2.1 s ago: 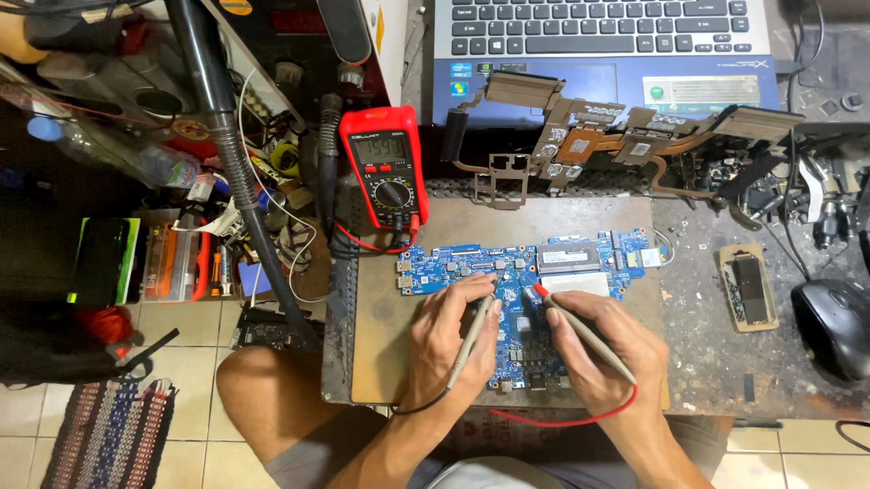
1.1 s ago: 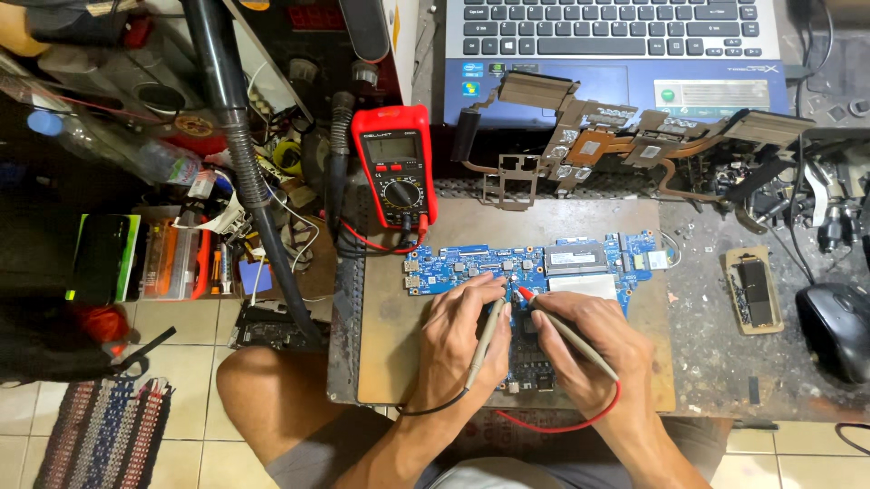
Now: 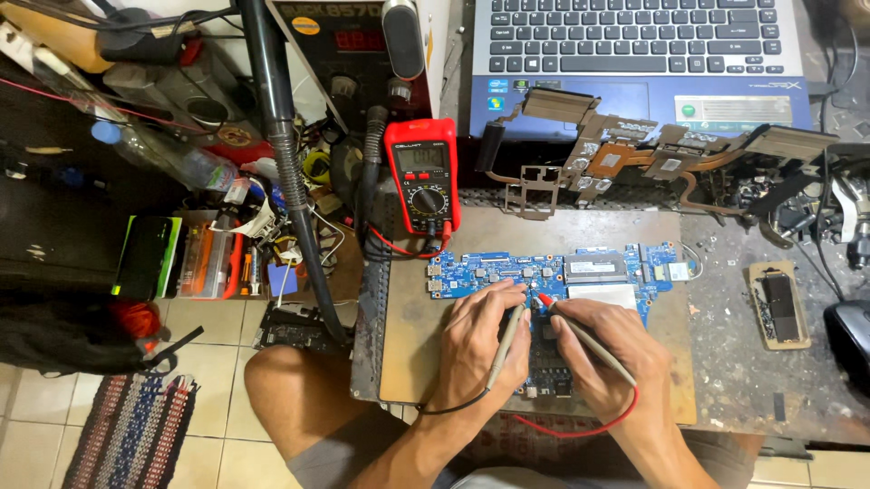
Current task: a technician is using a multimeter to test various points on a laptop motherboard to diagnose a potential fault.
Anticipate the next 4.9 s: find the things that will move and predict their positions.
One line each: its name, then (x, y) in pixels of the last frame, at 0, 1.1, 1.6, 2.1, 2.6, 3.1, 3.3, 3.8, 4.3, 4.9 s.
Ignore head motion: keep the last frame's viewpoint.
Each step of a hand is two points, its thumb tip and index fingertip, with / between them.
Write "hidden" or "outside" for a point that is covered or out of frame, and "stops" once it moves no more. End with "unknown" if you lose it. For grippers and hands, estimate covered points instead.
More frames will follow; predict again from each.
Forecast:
grey multimeter probe with black lead: (504, 348) (505, 348) (504, 347) (501, 359) (489, 413) (465, 386) (464, 381) (472, 344) stops
grey multimeter probe with red tip and lead: (591, 342) (592, 342) (594, 343) (664, 395) (674, 422) (670, 431) (670, 430) (663, 433) stops
left hand: (525, 313)/(523, 302) (525, 312)/(525, 303) (525, 313)/(525, 304) (529, 322)/(528, 308) (524, 378)/(534, 356) (505, 374)/(506, 360) (503, 366)/(501, 352) (502, 326)/(499, 311) stops
right hand: (559, 327)/(557, 314) (562, 326)/(559, 313) (562, 326)/(559, 315) (633, 366)/(634, 357) (641, 394)/(638, 376) (626, 404)/(625, 386) (625, 403)/(625, 383) (620, 404)/(619, 391) stops

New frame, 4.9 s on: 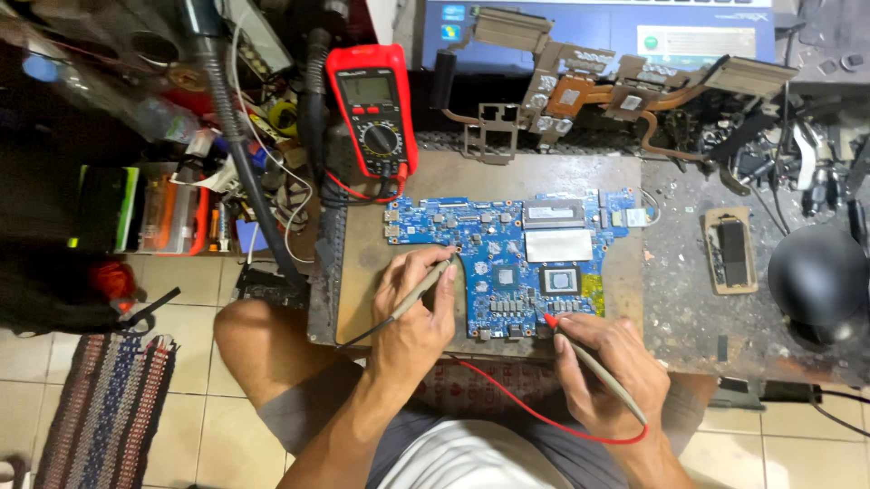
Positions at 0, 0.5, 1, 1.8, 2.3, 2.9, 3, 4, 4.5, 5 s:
grey multimeter probe with red tip and lead: (598, 369) (594, 369) (596, 370) (597, 369) (596, 370) (597, 369) (594, 369) (569, 373) stops
right hand: (560, 340)/(562, 331) (560, 338)/(561, 332) (562, 340)/(562, 331) (562, 340)/(561, 333) (561, 340)/(563, 333) (560, 340)/(560, 331) (559, 342)/(560, 331) (542, 342)/(544, 331) stops

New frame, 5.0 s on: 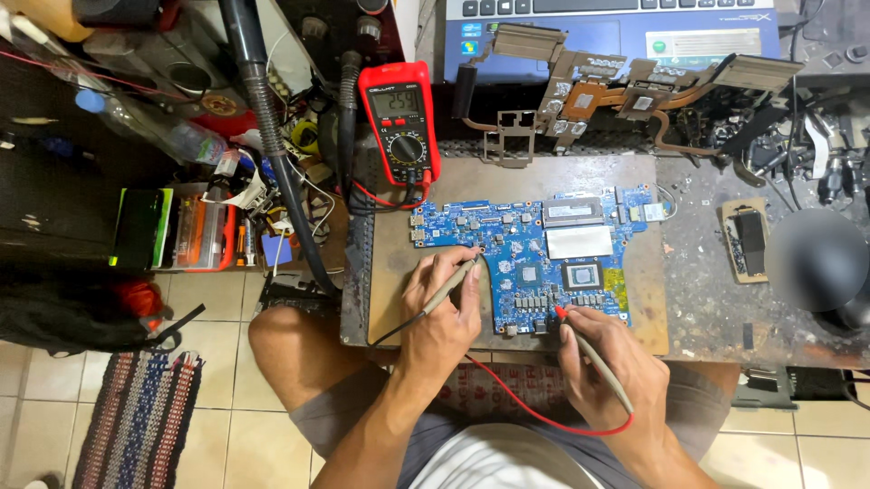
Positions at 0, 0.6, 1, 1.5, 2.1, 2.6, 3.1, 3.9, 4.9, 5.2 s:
grey multimeter probe with red tip and lead: (595, 360) (614, 358) stops

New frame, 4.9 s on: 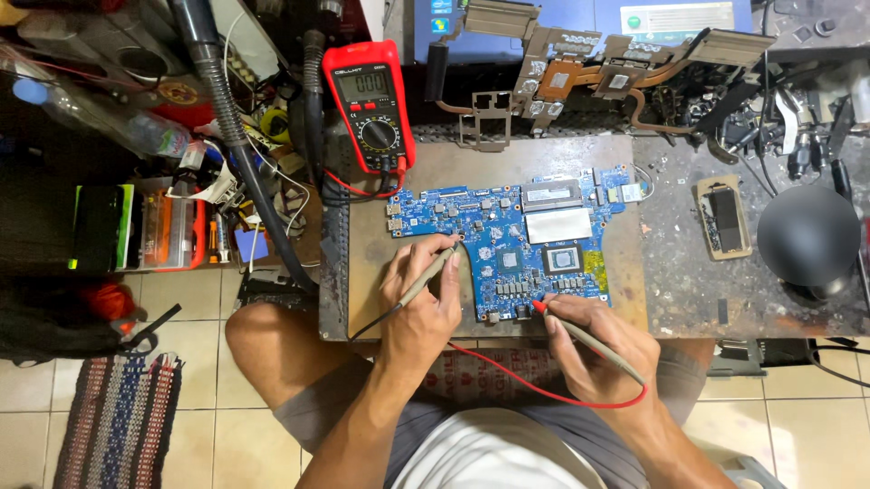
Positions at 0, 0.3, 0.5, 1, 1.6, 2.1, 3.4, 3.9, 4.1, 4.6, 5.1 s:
grey multimeter probe with black lead: (427, 276) (426, 276) (426, 276) (427, 276) (428, 276) (427, 274) (427, 291) (440, 304) (461, 305) (469, 309) (469, 312)
grey multimeter probe with red tip and lead: (593, 342) (591, 341) (591, 340) (591, 340) (590, 339) (590, 338) (637, 312) (637, 299) (603, 328) (586, 327) (585, 328)
left hand: (452, 256)/(453, 244) (452, 256)/(453, 244) (452, 257)/(453, 243) (452, 255)/(453, 242) (450, 257)/(451, 245) (451, 256)/(450, 244) (460, 267)/(461, 251) (478, 285)/(480, 270) (496, 288)/(500, 267) (503, 292)/(507, 273) (505, 292)/(509, 276)
right hand: (553, 321)/(552, 311) (552, 320)/(549, 309) (551, 319)/(549, 310) (552, 317)/(549, 308) (553, 321)/(551, 311) (551, 319)/(550, 310) (612, 283)/(609, 259) (614, 275)/(613, 244) (571, 297)/(564, 271) (550, 302)/(543, 293) (548, 303)/(540, 292)

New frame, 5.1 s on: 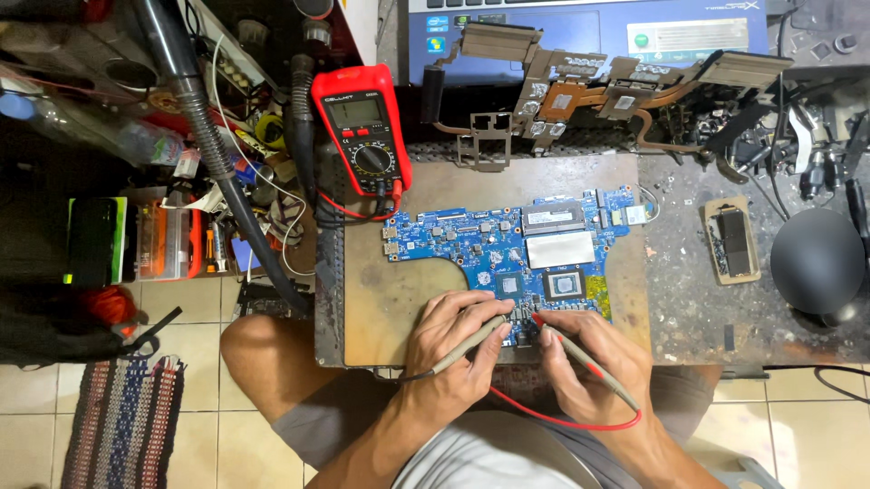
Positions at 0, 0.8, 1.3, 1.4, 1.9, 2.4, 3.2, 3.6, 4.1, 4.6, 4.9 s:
grey multimeter probe with black lead: (468, 345) (468, 341) (470, 341) (470, 342) (471, 343) (471, 342) (464, 343) (343, 373) (211, 413) (263, 438) hidden
grey multimeter probe with red tip and lead: (587, 363) (589, 360) (587, 362) (588, 363) (589, 362) (587, 361) (588, 361) (553, 411) (409, 416) (277, 423) (218, 316)
left hand: (505, 325)/(510, 307) (503, 324)/(510, 306) (504, 326)/(508, 308) (503, 327)/(508, 309) (505, 326)/(509, 310) (506, 326)/(510, 310) (501, 330)/(506, 312) (395, 352)/(408, 334) (258, 385)/(235, 369) (229, 423)/(270, 397) (245, 317)/(240, 334)
right hand: (550, 335)/(542, 322) (549, 334)/(540, 323) (548, 336)/(537, 322) (547, 335)/(537, 322) (547, 335)/(537, 322) (548, 335)/(536, 323) (545, 335)/(537, 324) (512, 374)/(509, 361) (444, 377)/(447, 365) (305, 464)/(331, 445) (326, 430)/(331, 399)

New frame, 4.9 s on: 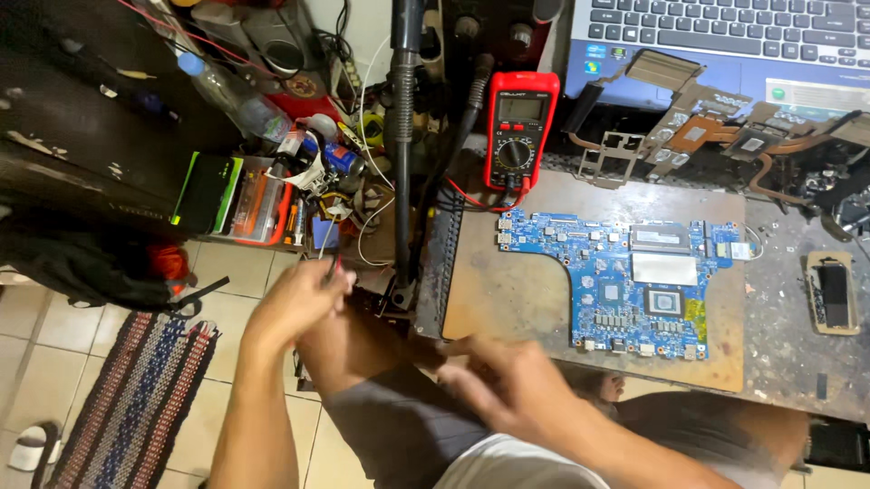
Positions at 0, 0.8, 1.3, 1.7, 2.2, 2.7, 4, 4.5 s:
blue laptop motherboard: (620, 268) (620, 268) (620, 268) (620, 268) (620, 268) (620, 268) (631, 283) (633, 287)
left hand: (355, 276)/(346, 291) outside (513, 7)/outside (406, 94)/(411, 31) (439, 301)/(441, 272) (532, 368)/(538, 324) (582, 323)/(573, 289) (531, 245)/(513, 221)
right hand: (446, 380)/(443, 357) outside outside outside outside outside (768, 297)/(735, 234) (764, 295)/(722, 232)

